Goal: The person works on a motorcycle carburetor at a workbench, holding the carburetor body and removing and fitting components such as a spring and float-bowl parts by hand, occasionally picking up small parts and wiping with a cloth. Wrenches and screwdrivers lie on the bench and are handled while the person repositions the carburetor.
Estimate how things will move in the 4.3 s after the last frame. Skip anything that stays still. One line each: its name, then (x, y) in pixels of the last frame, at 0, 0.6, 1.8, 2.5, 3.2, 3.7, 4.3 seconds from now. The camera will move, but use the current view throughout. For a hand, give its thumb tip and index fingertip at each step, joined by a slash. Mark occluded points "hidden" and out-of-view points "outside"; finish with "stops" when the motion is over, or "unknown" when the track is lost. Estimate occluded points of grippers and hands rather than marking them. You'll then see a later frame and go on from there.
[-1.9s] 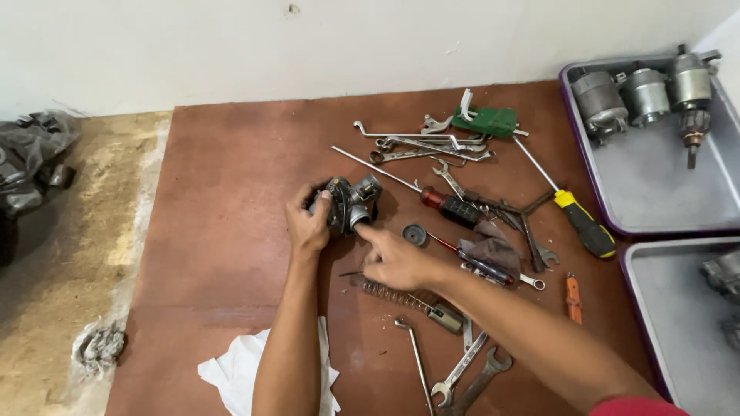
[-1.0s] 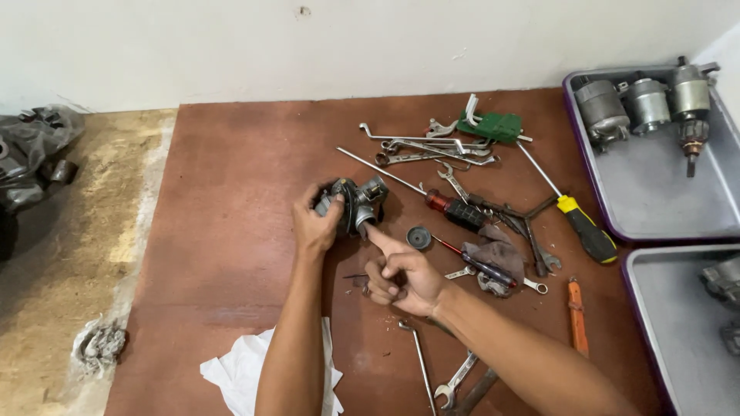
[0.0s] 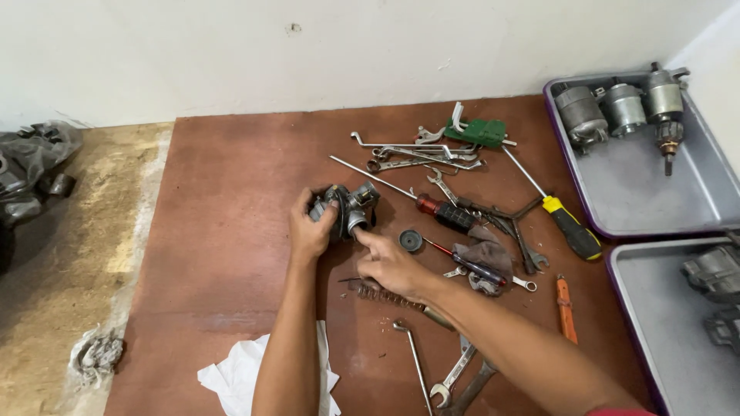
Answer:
left hand: (340, 206)/(334, 188) (338, 206)/(334, 191) (339, 206)/(335, 191) (317, 196)/(312, 188) (322, 200)/(327, 191) (339, 205)/(342, 197) (346, 211)/(345, 200)
right hand: (364, 274)/(354, 227) (371, 281)/(360, 239) (370, 244)/(362, 234) (380, 253)/(375, 249) (380, 256)/(376, 249) (374, 246)/(366, 235) (386, 272)/(369, 243)

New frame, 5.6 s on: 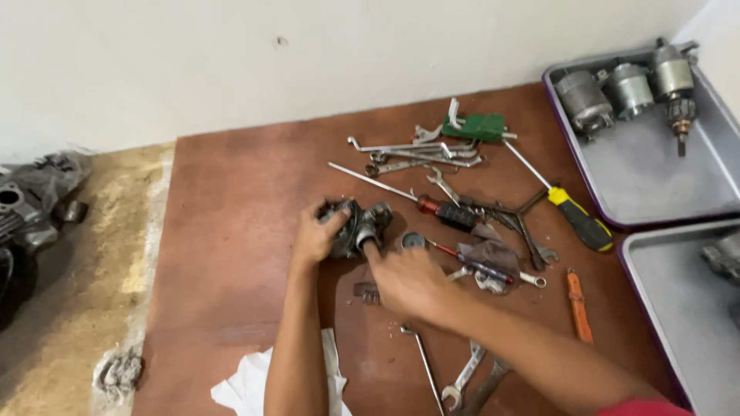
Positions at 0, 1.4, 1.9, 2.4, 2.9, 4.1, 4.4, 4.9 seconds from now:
small grey sandpaper piece: hidden (379, 251) (399, 252) (406, 244) (394, 244) (383, 240) (375, 236) (366, 237)
right hand: (388, 275)/(376, 243) (386, 252)/(381, 238) (390, 254)/(386, 238) (399, 245)/(398, 221) (401, 239)/(394, 224) (394, 241)/(392, 225) (380, 243)/(376, 224) (375, 243)/(374, 235)

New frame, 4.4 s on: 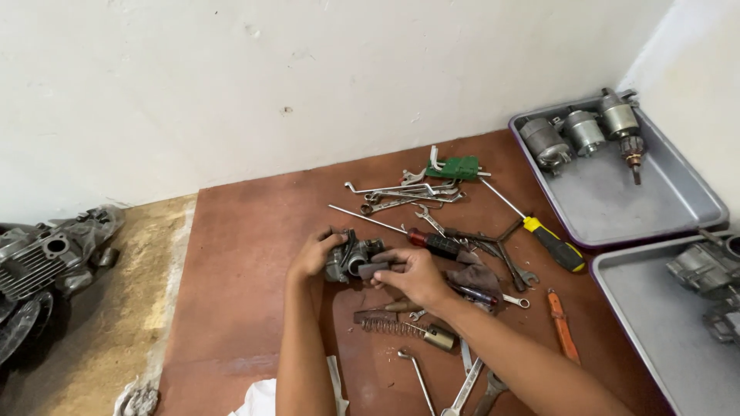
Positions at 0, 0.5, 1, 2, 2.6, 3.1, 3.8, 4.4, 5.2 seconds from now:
right hand: (377, 276)/(373, 259) (373, 276)/(371, 268) (365, 283)/(361, 277) (379, 303)/(369, 288) (374, 310)/(367, 286) (373, 311)/(367, 283) (376, 308)/(369, 278) stops

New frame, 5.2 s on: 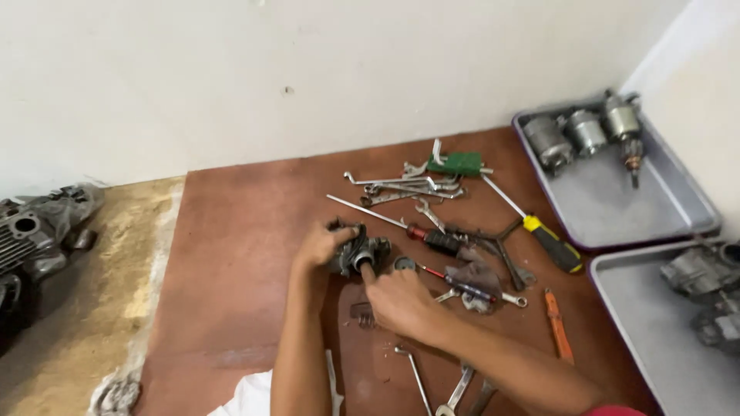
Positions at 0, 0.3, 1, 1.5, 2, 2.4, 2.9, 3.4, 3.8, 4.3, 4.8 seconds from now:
right hand: (381, 295)/(373, 268) (385, 289)/(375, 263) (380, 282)/(372, 267) (379, 280)/(377, 276) (377, 279)/(374, 273) (378, 277)/(377, 276) (380, 286)/(376, 271) (373, 298)/(365, 270) (368, 300)/(361, 263) (364, 315)/(360, 262) (360, 313)/(359, 263)

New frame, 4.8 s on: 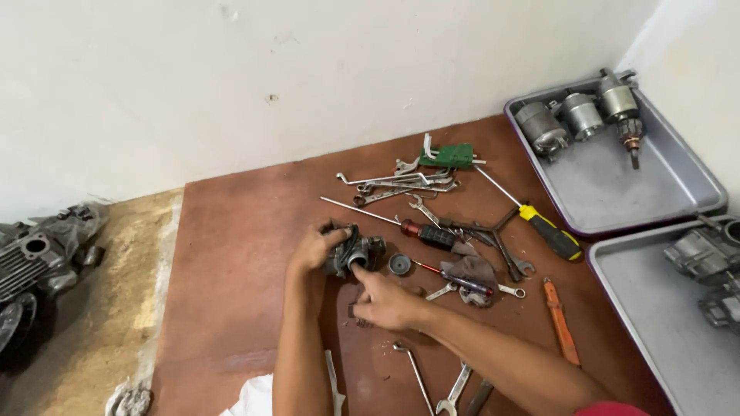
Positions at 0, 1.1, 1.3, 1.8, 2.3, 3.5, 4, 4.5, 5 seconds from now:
right hand: (359, 316)/(357, 266) (376, 289)/(374, 280) (376, 282)/(368, 267) (378, 278)/(369, 265) (379, 283)/(372, 276) (375, 300)/(367, 268) (376, 308)/(367, 273) (372, 302)/(366, 269) (369, 299)/(364, 271)

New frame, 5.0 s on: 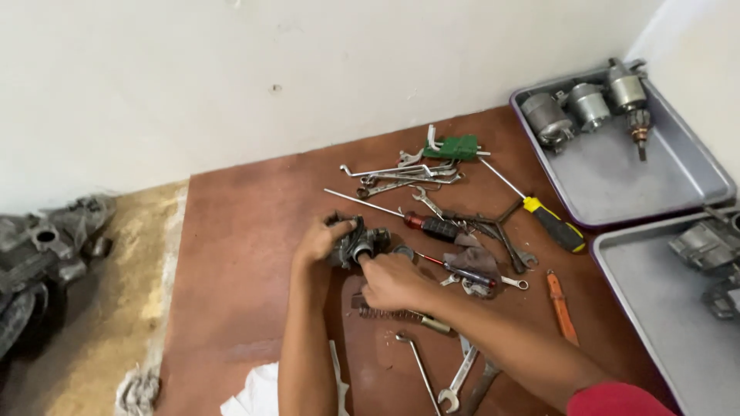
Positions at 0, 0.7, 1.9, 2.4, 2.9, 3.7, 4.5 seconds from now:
grey metal carburetor body: (357, 243) (355, 246) (345, 244) (352, 251) (350, 252) (355, 258) (357, 258)
left hand: (355, 232)/(355, 230) (351, 218)/(351, 215) (339, 224)/(340, 207) (352, 229)/(356, 208) (362, 244)/(361, 218) (367, 255)/(369, 230) (367, 253)/(371, 229)
right hand: (372, 293)/(368, 265) (366, 269)/(368, 263) (348, 263)/(353, 272) (357, 268)/(365, 279) (361, 277)/(360, 281) (390, 286)/(374, 276) (387, 278)/(384, 273)

